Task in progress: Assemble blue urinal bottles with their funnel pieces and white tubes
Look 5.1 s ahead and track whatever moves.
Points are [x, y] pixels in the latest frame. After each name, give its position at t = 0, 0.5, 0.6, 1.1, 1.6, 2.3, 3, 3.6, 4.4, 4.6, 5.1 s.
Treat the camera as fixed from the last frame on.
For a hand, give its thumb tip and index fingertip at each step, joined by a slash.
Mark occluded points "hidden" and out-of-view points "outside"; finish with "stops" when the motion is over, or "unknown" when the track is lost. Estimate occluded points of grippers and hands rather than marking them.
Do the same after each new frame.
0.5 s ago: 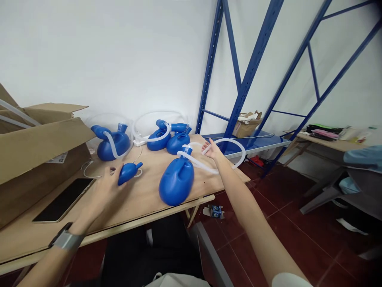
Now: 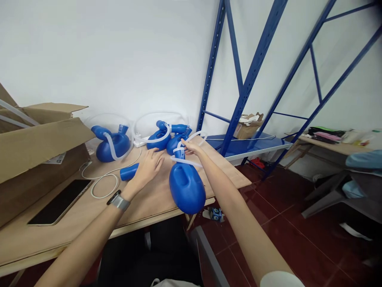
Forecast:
blue urinal bottle: [186, 186] [190, 187] [191, 188] [190, 188] [190, 184] [197, 179] [195, 176] [195, 179] [193, 175] [190, 172] [183, 161]
white tube with cap: [197, 165] [212, 150] [202, 155] [200, 154] [195, 148] [197, 143] [196, 140] [191, 142] [188, 140] [187, 139] [180, 206]
left hand: [162, 159]/[164, 152] [178, 153]/[183, 156] [178, 153]/[181, 158] [182, 159]/[180, 161] [178, 146]/[178, 152] [167, 130]/[167, 137] [178, 156]/[167, 158] [172, 159]/[162, 158] [158, 156]/[149, 163] [154, 184]/[148, 189] [140, 186]/[143, 189]
right hand: [181, 138]/[183, 145] [187, 154]/[186, 157] [187, 162]/[184, 160] [178, 166]/[183, 156] [181, 169]/[180, 159] [190, 169]/[187, 161] [189, 166]/[188, 160] [190, 169]/[189, 165] [190, 167]/[188, 161] [188, 164]/[184, 153] [176, 137]/[177, 125]

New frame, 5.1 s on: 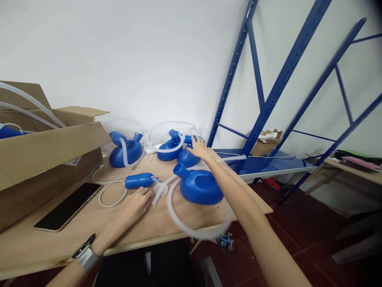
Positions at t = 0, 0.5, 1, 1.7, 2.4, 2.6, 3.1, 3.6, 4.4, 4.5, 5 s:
blue urinal bottle: [201, 187] [201, 187] [201, 187] [201, 187] [201, 187] [201, 187] [201, 187] [201, 187] [199, 177] [198, 177] [195, 180]
white tube with cap: [197, 234] [197, 234] [197, 234] [197, 234] [197, 234] [197, 234] [186, 212] [198, 229] stops
white lid with strap: hidden hidden [189, 136] [182, 141] [151, 170] [134, 191] [130, 203] stops
white ring: hidden hidden [144, 195] [144, 195] [144, 195] [144, 195] [144, 195] [148, 195] [154, 191] [162, 175] [176, 165]
left hand: [148, 198]/[151, 202] [179, 172]/[182, 171] [189, 144]/[187, 141] [179, 147]/[177, 149] [148, 174]/[148, 178] [129, 197]/[128, 188] [132, 212]/[124, 202] [147, 199]/[150, 196] [155, 193]/[160, 188] [165, 179]/[168, 172] [179, 164]/[175, 162]
right hand: [188, 148]/[191, 136] [187, 145]/[190, 136] [187, 141]/[190, 133] [189, 146]/[188, 136] [190, 150]/[187, 140] [203, 212]/[193, 188] [207, 204]/[201, 191] [203, 194]/[197, 187] [186, 176]/[190, 163] [187, 174]/[190, 163] [189, 174]/[191, 164]

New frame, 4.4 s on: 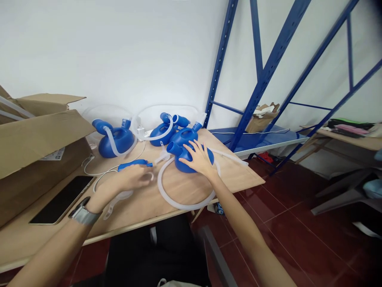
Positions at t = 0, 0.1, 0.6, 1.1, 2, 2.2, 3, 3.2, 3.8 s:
blue urinal bottle: [192, 158] [192, 158] [189, 161] [187, 162] [189, 164] [190, 164] [195, 157] [200, 158] [200, 158]
blue funnel piece: [134, 165] [134, 165] [134, 165] [134, 165] [134, 165] [134, 165] [135, 168] [135, 164] [156, 155]
white ring: [147, 176] [153, 160] [168, 148] [167, 151] [167, 154] [168, 155] [175, 142] stops
left hand: [150, 178]/[154, 173] [157, 163]/[161, 156] [171, 147]/[167, 146] [177, 156]/[172, 143] [177, 139]/[179, 151] [174, 143]/[172, 149] [136, 175]/[136, 161] [140, 167]/[137, 154] unknown
right hand: [180, 158]/[183, 145] [181, 157]/[183, 145] [183, 156]/[184, 147] [181, 156]/[184, 148] [182, 158]/[185, 150] [182, 158]/[185, 150] [186, 147]/[184, 142] [151, 167]/[149, 146] [154, 163]/[155, 149]

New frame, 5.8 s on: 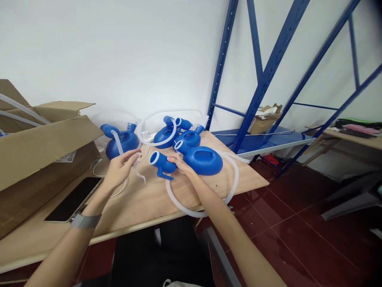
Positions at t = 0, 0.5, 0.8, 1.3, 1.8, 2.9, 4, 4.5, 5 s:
blue funnel piece: [163, 163] [164, 167] [164, 168] [151, 154] [163, 164] [158, 170] [158, 171] [156, 172] [132, 160]
white lid with strap: [137, 158] [153, 162] [153, 164] [139, 153] hidden hidden hidden hidden [116, 164]
left hand: [140, 154]/[142, 152] [151, 155]/[157, 157] [154, 157]/[159, 156] [138, 143]/[141, 146] [164, 154]/[161, 158] [161, 156]/[157, 164] [158, 162]/[160, 166] [160, 167]/[161, 162] [131, 158]/[124, 156]

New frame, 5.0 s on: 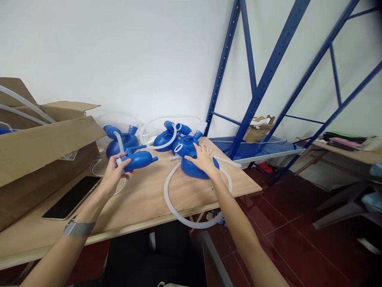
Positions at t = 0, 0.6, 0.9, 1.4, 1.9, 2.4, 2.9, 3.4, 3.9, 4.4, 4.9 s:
blue urinal bottle: [197, 163] [191, 163] [188, 166] [194, 170] stops
blue funnel piece: [137, 160] [142, 167] [136, 163] stops
white tube with cap: [198, 225] [198, 225] [198, 225] [204, 214] [206, 198] [204, 200] [202, 195] [199, 194] [197, 194] [192, 194] [193, 201]
white lid with strap: [119, 163] [128, 168] stops
white ring: [178, 147] [173, 154] [174, 160] [178, 167] [177, 162] [176, 164] [176, 162] [176, 163] hidden hidden hidden
left hand: [133, 158]/[126, 156] [136, 166]/[130, 160] [155, 163]/[158, 158] [175, 158]/[176, 154] [167, 167]/[173, 155] [179, 163]/[175, 142] [172, 168]/[170, 156] [171, 167]/[167, 155] [178, 169]/[182, 157] [177, 165]/[179, 153] [185, 155]/[179, 156]
right hand: [183, 156]/[189, 145] [184, 159]/[186, 152] [183, 159]/[184, 155] [188, 164]/[187, 159] [186, 162]/[185, 156] [186, 161]/[185, 156] [186, 162]/[184, 156] [186, 161]/[185, 156] [185, 161]/[183, 156] [187, 155]/[183, 153] [181, 158]/[185, 156]

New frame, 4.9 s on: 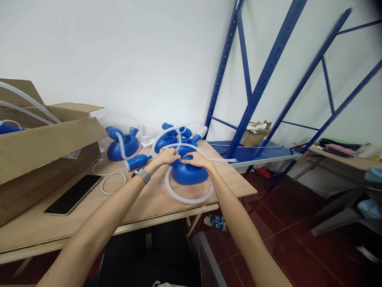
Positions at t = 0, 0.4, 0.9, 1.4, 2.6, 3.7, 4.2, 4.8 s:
blue urinal bottle: [190, 171] [190, 171] [188, 172] [189, 171] [211, 165] [207, 165] stops
blue funnel piece: [138, 162] [138, 162] [138, 162] [138, 162] [138, 162] [139, 162] [119, 156] [127, 156]
white tube with cap: [190, 201] [189, 202] [187, 202] [186, 202] [122, 180] [183, 195] [186, 208] [179, 208]
white lid with strap: [127, 165] [127, 165] [127, 165] [127, 165] [127, 165] [129, 162] [85, 159] [98, 160]
left hand: [183, 156]/[177, 158] [180, 156]/[175, 160] [176, 156]/[175, 159] [171, 176]/[175, 166] [200, 170]/[205, 161] [133, 164]/[130, 159] [94, 154]/[92, 146] [112, 154]/[102, 143]
right hand: [180, 159]/[183, 157] [178, 161]/[184, 159] [178, 159]/[186, 160] [221, 147]/[228, 143] [143, 121]/[139, 119] [216, 109]/[195, 102] [162, 155]/[168, 153] [164, 151]/[159, 143]

